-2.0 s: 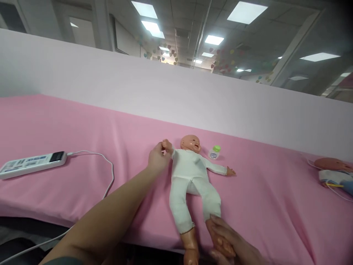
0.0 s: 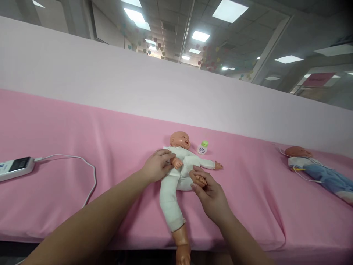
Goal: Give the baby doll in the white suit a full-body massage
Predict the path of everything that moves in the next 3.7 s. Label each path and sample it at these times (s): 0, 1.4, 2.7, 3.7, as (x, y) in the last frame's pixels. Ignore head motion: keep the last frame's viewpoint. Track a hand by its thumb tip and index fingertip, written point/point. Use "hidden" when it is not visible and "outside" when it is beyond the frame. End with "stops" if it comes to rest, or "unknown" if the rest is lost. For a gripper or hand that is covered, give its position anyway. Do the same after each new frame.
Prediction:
left hand: (172, 165)/(176, 156) (168, 158)/(169, 152) (156, 147)/(154, 146) unknown
right hand: (193, 184)/(192, 174) (192, 189)/(193, 177) (198, 238)/(196, 216) (204, 221)/(203, 205)

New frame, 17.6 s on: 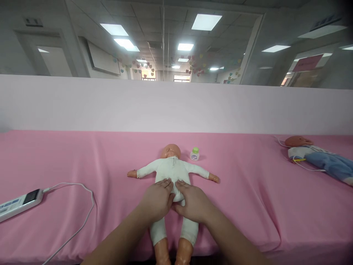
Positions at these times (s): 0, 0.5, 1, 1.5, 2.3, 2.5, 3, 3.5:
left hand: (173, 196)/(176, 184) (175, 188)/(177, 178) (172, 179)/(173, 169) (172, 176)/(173, 169) (169, 164)/(174, 157) (173, 167)/(176, 159) (161, 163)/(161, 166) (167, 163)/(167, 167)
right hand: (174, 207)/(173, 183) (172, 203)/(175, 177) (172, 190)/(177, 170) (173, 183)/(176, 169) (174, 165)/(176, 158) (171, 166)/(174, 157) (180, 166)/(185, 164) (176, 169)/(178, 164)

